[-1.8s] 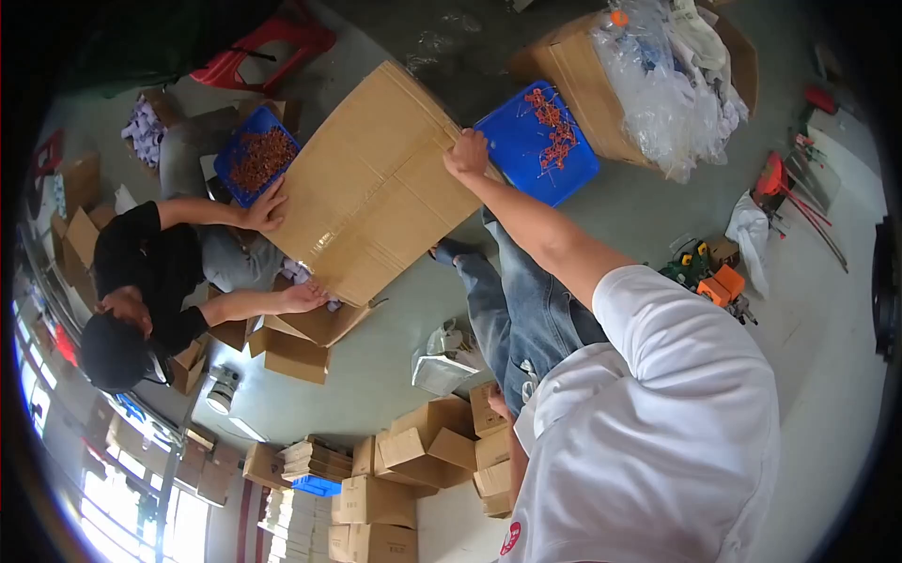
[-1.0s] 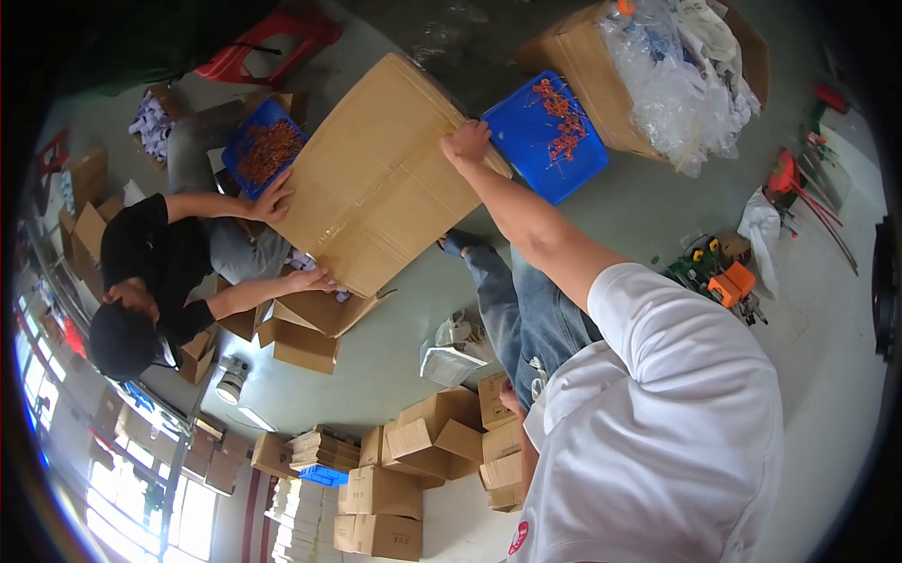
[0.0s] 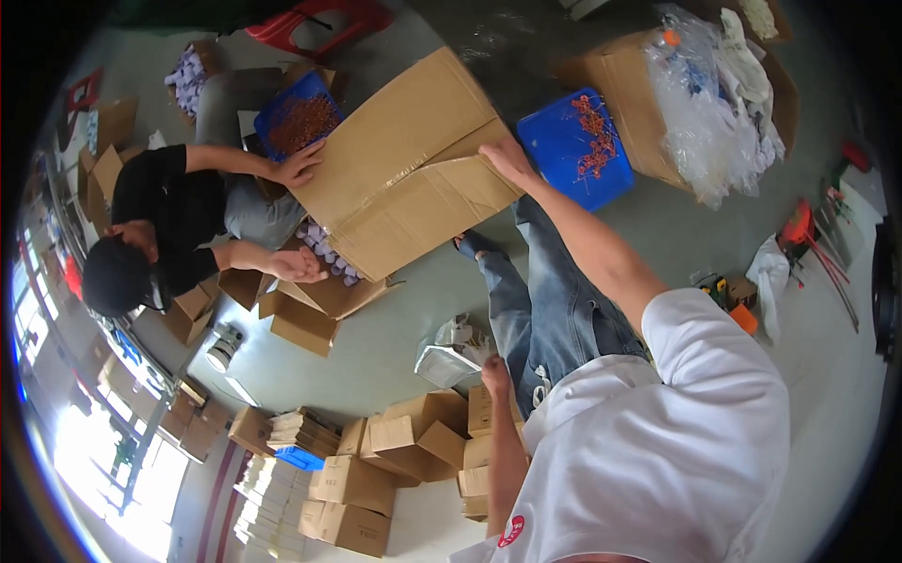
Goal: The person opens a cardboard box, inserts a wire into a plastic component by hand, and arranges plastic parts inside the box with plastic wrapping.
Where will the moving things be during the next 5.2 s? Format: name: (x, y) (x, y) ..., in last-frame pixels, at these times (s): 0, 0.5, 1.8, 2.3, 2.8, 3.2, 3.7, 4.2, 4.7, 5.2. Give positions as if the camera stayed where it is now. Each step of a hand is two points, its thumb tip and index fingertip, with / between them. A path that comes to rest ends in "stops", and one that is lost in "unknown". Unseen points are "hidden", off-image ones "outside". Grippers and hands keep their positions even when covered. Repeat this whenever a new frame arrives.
large cardboard box: (402, 169) (405, 166) (418, 187) (411, 192) (374, 179) (405, 179) (423, 182) (408, 186) (384, 213) (385, 219)
left hand: (500, 355)/(501, 356) (389, 207)/(365, 190) (484, 268)/(467, 257) (471, 277)/(460, 268) (467, 274)/(457, 265) (435, 284)/(429, 288) (483, 283)/(481, 302) (457, 259)/(457, 257) (425, 212)/(425, 201) (492, 188)/(479, 177)
right hand: (486, 148)/(491, 153) (490, 140)/(497, 148) (472, 244)/(465, 223) (458, 128)/(436, 118) outside (483, 220)/(477, 208) (541, 263)/(523, 242) (457, 229)/(452, 222) (483, 211)/(484, 210) (565, 149)/(545, 124)

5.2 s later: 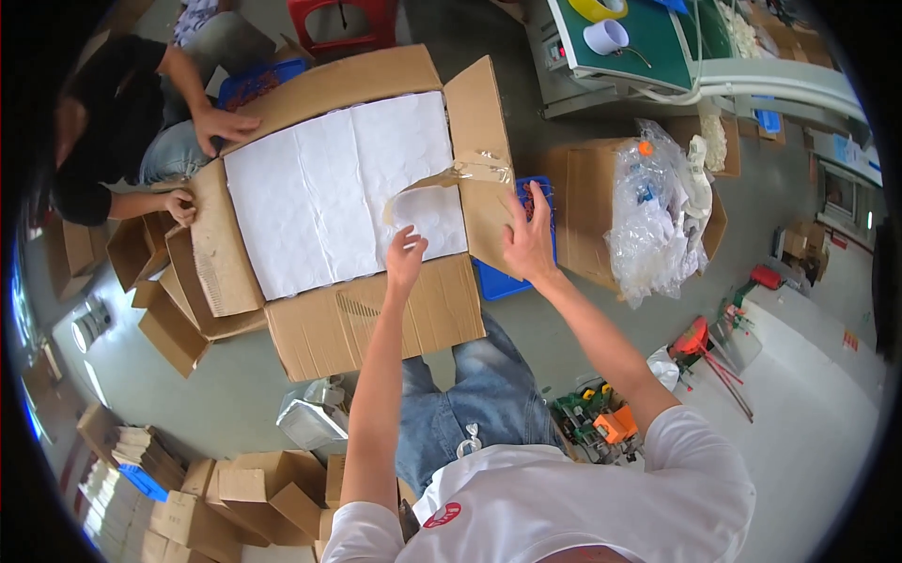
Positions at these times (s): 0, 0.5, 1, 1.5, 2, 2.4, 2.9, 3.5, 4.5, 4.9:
large cardboard box: (350, 204) (522, 173) (610, 233) (559, 246) (498, 219) (552, 231) (524, 224) (522, 231) (522, 231) (398, 200)
blue tray of orange wires: (513, 246) (513, 246) (505, 231) (494, 243) (502, 319) (501, 321) (506, 320) (505, 331) (494, 335) (484, 315)
white box-shaped stand: hidden hidden hidden hidden (547, 232) (547, 232) (547, 232) (530, 262) (528, 291) hidden
left hand: (426, 240)/(414, 226) (450, 223)/(435, 195) (541, 182)/(546, 154) (520, 176)/(539, 157) (478, 187)/(485, 168) (521, 205)/(520, 192) (508, 194)/(501, 189) (529, 244)/(532, 216) (514, 279)/(510, 275) (467, 210)/(465, 192)
right hand: (522, 218)/(518, 186) (493, 231)/(509, 197) (517, 277)/(530, 283) (502, 288)/(502, 285) (502, 364)/(503, 361) (499, 367)/(499, 365) (504, 368)/(504, 365) (497, 380)/(498, 377) (490, 376)/(493, 371) (482, 358)/(485, 355)

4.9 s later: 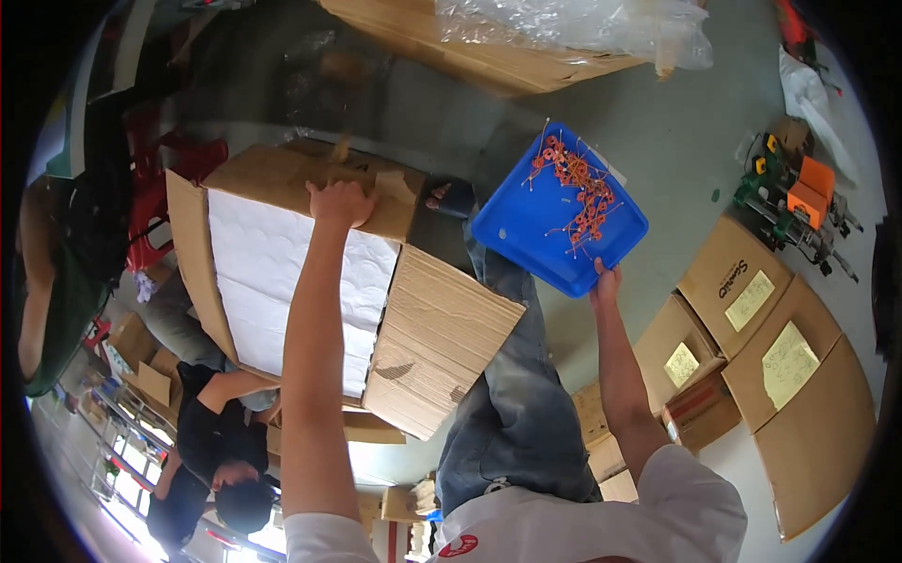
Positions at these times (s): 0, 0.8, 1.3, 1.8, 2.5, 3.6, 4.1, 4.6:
large cardboard box: (303, 293) (323, 281) stops
blue tray of orange wires: (560, 208) (545, 167) (521, 181) stops
white paper sheet: (289, 293) (282, 289) (310, 415) outside outside (644, 445) (648, 437) hidden
left hand: (380, 183)/(364, 167) (348, 277)/(314, 296) (349, 426)/(338, 410) (422, 517)/(402, 492) (365, 534)/(377, 525) (381, 293)/(359, 292) (376, 291)/(371, 290) (368, 307)/(370, 308)
right hand: (599, 256)/(603, 246) (588, 214)/(594, 202) (534, 292)/(548, 235) (435, 487)/(409, 472) outside (657, 418)/(670, 419) (666, 404)/(675, 390) unknown

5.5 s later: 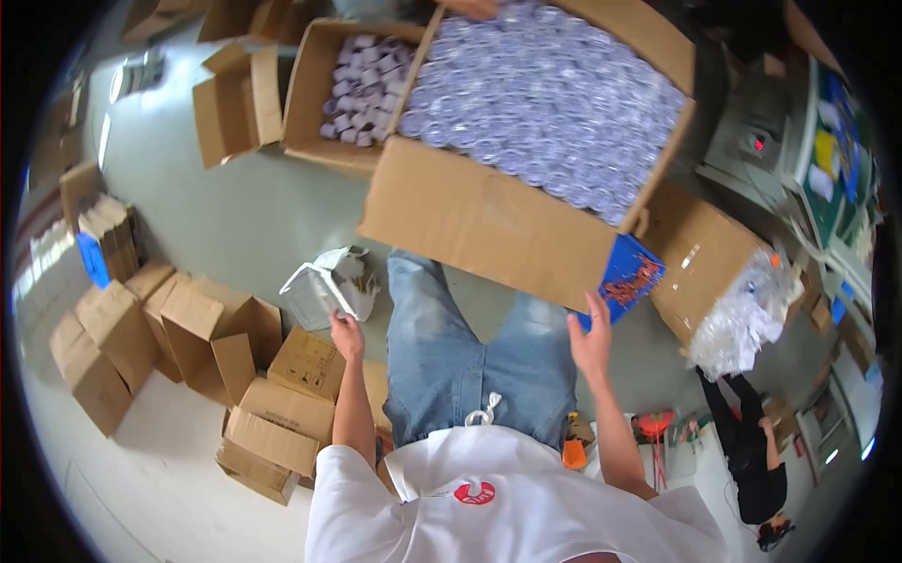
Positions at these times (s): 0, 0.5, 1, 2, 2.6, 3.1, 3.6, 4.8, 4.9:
small white stool: (330, 289) (328, 291) (350, 285) (439, 246) (440, 243) (456, 237) stops
lavender plastic cylinder: hidden hidden hidden hidden hidden hidden hidden (441, 286) (462, 287)
left hand: (347, 312)/(335, 306) (336, 297)/(324, 306) (345, 282)/(363, 287) (363, 211)/(368, 205) (373, 227)/(374, 218) (371, 237)/(371, 228) (441, 55)/(407, 24) (428, 296)/(455, 254) (451, 297)/(474, 265)
right hand: (579, 318)/(594, 295) (469, 298)/(470, 286) (483, 295)/(488, 280) (442, 254)/(447, 241) (515, 181)/(516, 172) (525, 153)/(527, 147) (500, 266)/(500, 259) (613, 279)/(619, 282) (614, 290)/(626, 293)

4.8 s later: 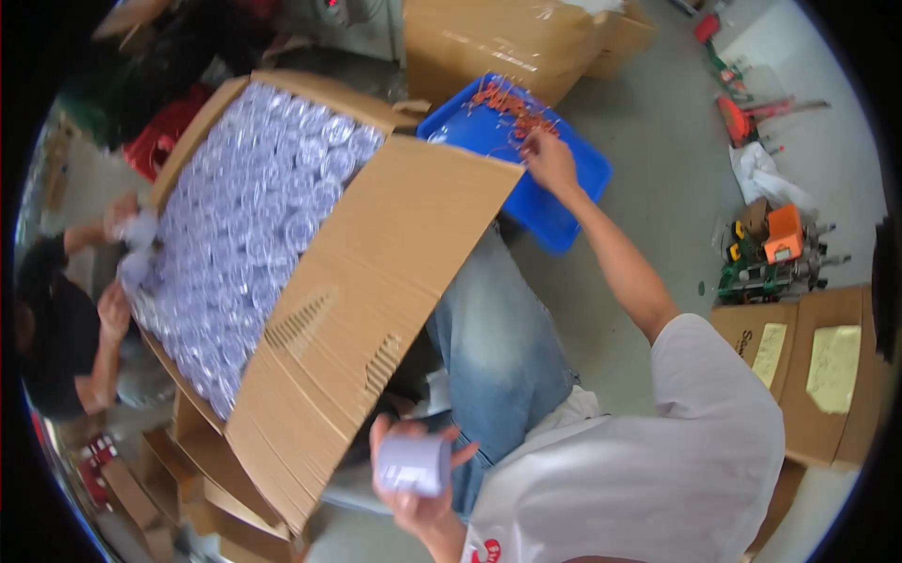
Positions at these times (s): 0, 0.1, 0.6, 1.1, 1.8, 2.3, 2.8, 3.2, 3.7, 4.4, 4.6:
lavender plastic cylinder: (413, 464) (444, 424) (455, 415) (457, 424) (459, 457) (435, 439) (440, 434) (435, 435) (455, 429) stops
orange wire with small circuit board: hidden hidden (572, 147) (576, 135) (469, 399) (462, 409) (450, 420) (454, 419) (447, 430) hidden hidden
left hand: (405, 499)/(371, 420) (438, 454)/(423, 388) (448, 443)/(440, 397) (505, 425)/(460, 395) (500, 461)/(469, 432) (464, 413)/(423, 410) (467, 412)/(425, 405) (463, 413)/(422, 408) (467, 416)/(439, 404) stops
right hand: (526, 153)/(530, 144) (540, 149)/(543, 131) (573, 130)/(568, 116) (583, 125)/(585, 117) (481, 400)/(461, 393) (483, 393)/(465, 374) (471, 412)/(455, 401) (478, 412)/(462, 402) (464, 433)/(450, 425) (460, 429)/(449, 424) (459, 426)/(448, 425)

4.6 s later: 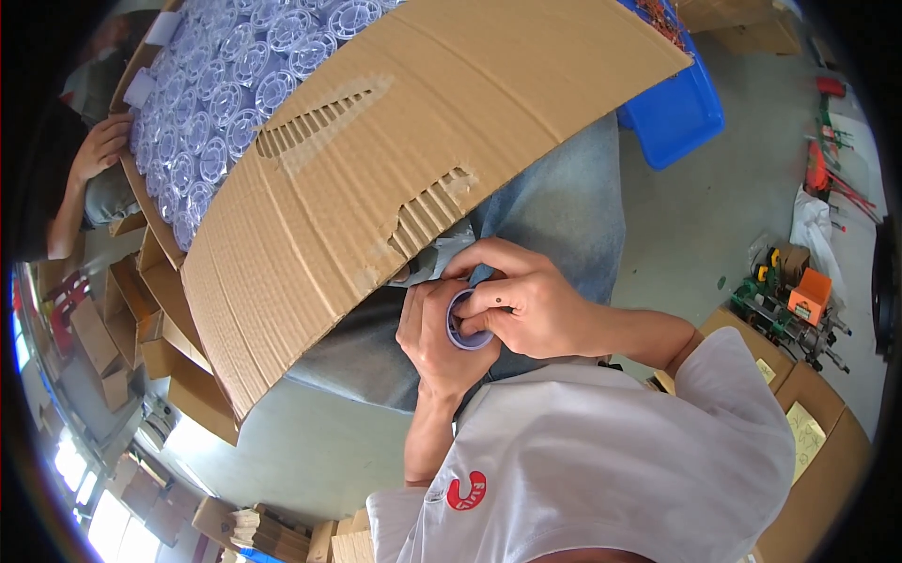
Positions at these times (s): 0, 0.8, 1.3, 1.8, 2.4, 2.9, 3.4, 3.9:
lavender plastic cylinder: (471, 320) (466, 313) (477, 309) (477, 314) (455, 314) (465, 326) (483, 323) (436, 373)
orange wire with small circuit board: hidden (461, 316) hidden hidden (450, 308) (456, 322) (442, 349) (429, 373)
left hand: (481, 302)/(468, 287) (493, 300)/(474, 276) (477, 295)/(471, 280) (472, 299)/(469, 281) (481, 301)/(461, 275) (493, 312)/(482, 288) (495, 314)/(493, 294) (456, 362)/(421, 353)
right hand: (475, 321)/(465, 317) (478, 317)/(466, 304) (480, 307)/(466, 304) (477, 314)/(466, 314) (474, 304)/(456, 293) (463, 328)/(429, 250) (480, 318)/(432, 257) (485, 331)/(437, 272)

